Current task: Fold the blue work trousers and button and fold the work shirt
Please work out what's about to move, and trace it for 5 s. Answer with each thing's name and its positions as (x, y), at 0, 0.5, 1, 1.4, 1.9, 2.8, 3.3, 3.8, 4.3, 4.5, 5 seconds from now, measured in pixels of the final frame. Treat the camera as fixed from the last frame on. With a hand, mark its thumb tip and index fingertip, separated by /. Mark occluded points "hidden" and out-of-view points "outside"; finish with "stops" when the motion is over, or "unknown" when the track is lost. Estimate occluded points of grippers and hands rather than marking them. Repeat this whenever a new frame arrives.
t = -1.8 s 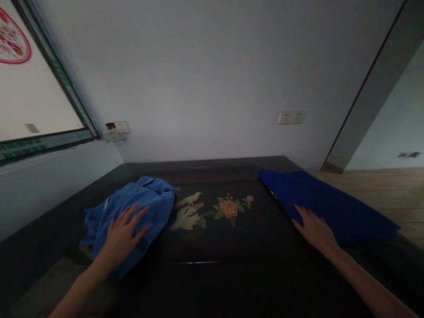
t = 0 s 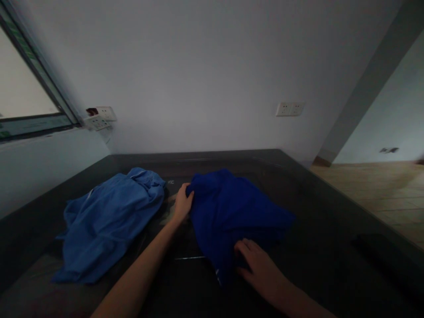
dark blue work shirt with reflective stripe: (235, 216) (224, 192) (223, 192) (221, 189) (233, 217) (230, 228) (225, 221) (221, 241) (223, 234) (223, 232) (235, 236)
left hand: (191, 192)/(193, 185) (195, 189)/(207, 184) (191, 186)/(199, 186) (207, 194)/(215, 192) (264, 300)/(279, 294) (223, 199)/(217, 202) (138, 195)/(148, 188) (115, 259)/(122, 259) (217, 234)/(224, 216) (214, 233)/(220, 215) (195, 213)/(200, 201)
right hand: (242, 267)/(233, 258) (220, 221)/(214, 211) (217, 222)/(215, 219) (225, 203)/(222, 201) (250, 190)/(248, 186) (227, 208)/(220, 197) (313, 210)/(300, 208) (325, 244)/(317, 239) (242, 202)/(242, 186) (248, 202)/(243, 194) (289, 196)/(288, 196)

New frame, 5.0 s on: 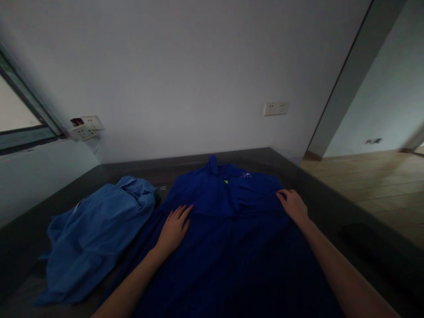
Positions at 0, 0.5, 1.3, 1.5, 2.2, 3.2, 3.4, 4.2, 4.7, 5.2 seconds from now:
dark blue work shirt with reflective stripe: (229, 238) (222, 237) (218, 236) (219, 237) (223, 238) (221, 233) (216, 236) (212, 244) (214, 249) (233, 242)
left hand: (187, 218)/(192, 206) (180, 221)/(183, 210) (188, 227)/(194, 220) (188, 227)/(194, 218) (225, 215)/(233, 206) (167, 163)/(164, 163) (168, 184)/(166, 177) unknown
right hand: (279, 194)/(278, 194) (248, 198)/(254, 189) (233, 196)/(228, 188) (259, 180)/(257, 173) (278, 180)/(279, 173) (254, 188)/(251, 186) (254, 189)/(251, 187) (254, 190)/(257, 179) (263, 193)/(259, 189) (276, 237)/(281, 232)

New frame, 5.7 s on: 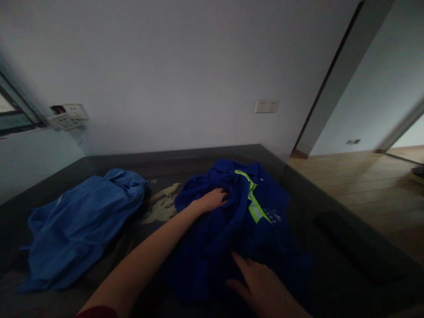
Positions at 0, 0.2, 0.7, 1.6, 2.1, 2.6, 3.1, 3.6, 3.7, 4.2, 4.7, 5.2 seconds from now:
dark blue work shirt with reflective stripe: (229, 230) (220, 231) (204, 229) (210, 242) (200, 229) (203, 234) (204, 229) (205, 227) stops
left hand: (227, 201)/(228, 198) (207, 204)/(216, 198) (163, 190)/(170, 187) (187, 261)/(198, 241) (171, 273)/(184, 250) (159, 277)/(174, 256) (240, 204)/(245, 205) (245, 209)/(246, 208) (244, 208)/(244, 208) stops
right hand: (233, 284)/(230, 255) (254, 234)/(245, 223) (248, 214)/(246, 201) (254, 196)/(251, 193) (249, 199)/(249, 196) (248, 206)/(247, 203) (247, 205)/(246, 204) (249, 201)/(248, 201) stops

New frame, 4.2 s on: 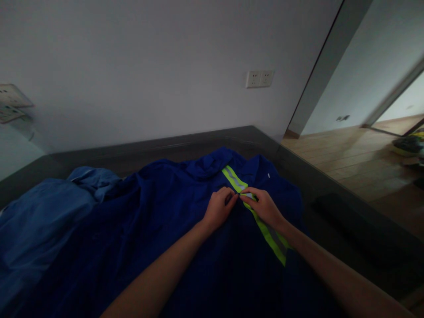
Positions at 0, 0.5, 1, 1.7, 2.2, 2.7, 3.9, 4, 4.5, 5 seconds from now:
dark blue work shirt with reflective stripe: (192, 228) (192, 227) (194, 226) (190, 228) (188, 236) (190, 246) (195, 237) (196, 237) (194, 240) (195, 243)
left hand: (236, 196)/(235, 200) (235, 197)/(234, 202) (237, 197)/(236, 201) (237, 194)/(237, 195) outside/(284, 284) (248, 249)/(254, 249) (201, 222)/(206, 219) (202, 223)/(206, 221) (200, 218)/(199, 225) (199, 220)/(197, 228)
right hand: (241, 195)/(238, 196) (242, 192)/(243, 196) (243, 193)/(242, 194) (247, 190)/(245, 191) (245, 188)/(244, 189) (245, 192)/(244, 190) (210, 210)/(210, 212) (209, 211)/(209, 213) (205, 216)/(204, 216) (205, 212)/(206, 214)

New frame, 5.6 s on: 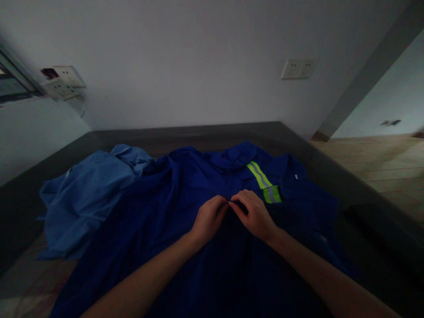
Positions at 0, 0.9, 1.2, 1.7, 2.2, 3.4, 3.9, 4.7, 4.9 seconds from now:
left hand: (227, 205)/(228, 210) (197, 204)/(199, 204) (195, 208)/(195, 207) (203, 212)/(201, 212) (205, 211)/(202, 218) (209, 223)/(206, 232) (209, 223)/(206, 231) (209, 222)/(210, 229) (209, 223)/(210, 229)
right hand: (232, 201)/(230, 205) (233, 195)/(238, 199) (237, 192)/(241, 197) (236, 200)/(241, 205) (244, 189)/(241, 188) (216, 217)/(216, 221) (217, 222)/(214, 224) (219, 222)/(211, 223) (218, 223)/(208, 224)

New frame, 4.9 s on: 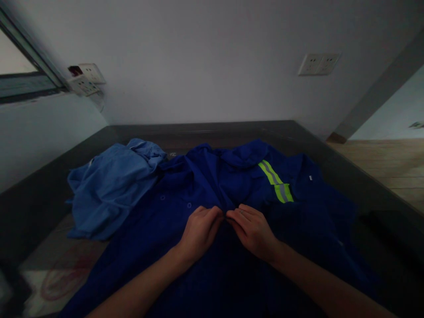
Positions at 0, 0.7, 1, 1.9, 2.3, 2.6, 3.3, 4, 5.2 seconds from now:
dark blue work shirt with reflective stripe: (230, 225) (230, 225) (231, 228) (240, 228) (237, 224) (236, 227) stops
left hand: (221, 217)/(222, 223) (219, 216)/(224, 210) (206, 202)/(209, 195) (211, 217)/(213, 217) (213, 225)/(219, 226) (208, 220)/(212, 220) (216, 226)/(215, 232) (216, 228)/(215, 237) (217, 229)/(221, 220)
right hand: (231, 218)/(221, 218) (228, 223)/(224, 224) (231, 212)/(230, 213) (255, 209)/(249, 203) (225, 228)/(225, 228) (224, 227)/(219, 230) (223, 226)/(220, 232) (227, 227)/(222, 232) (229, 229)/(222, 231)

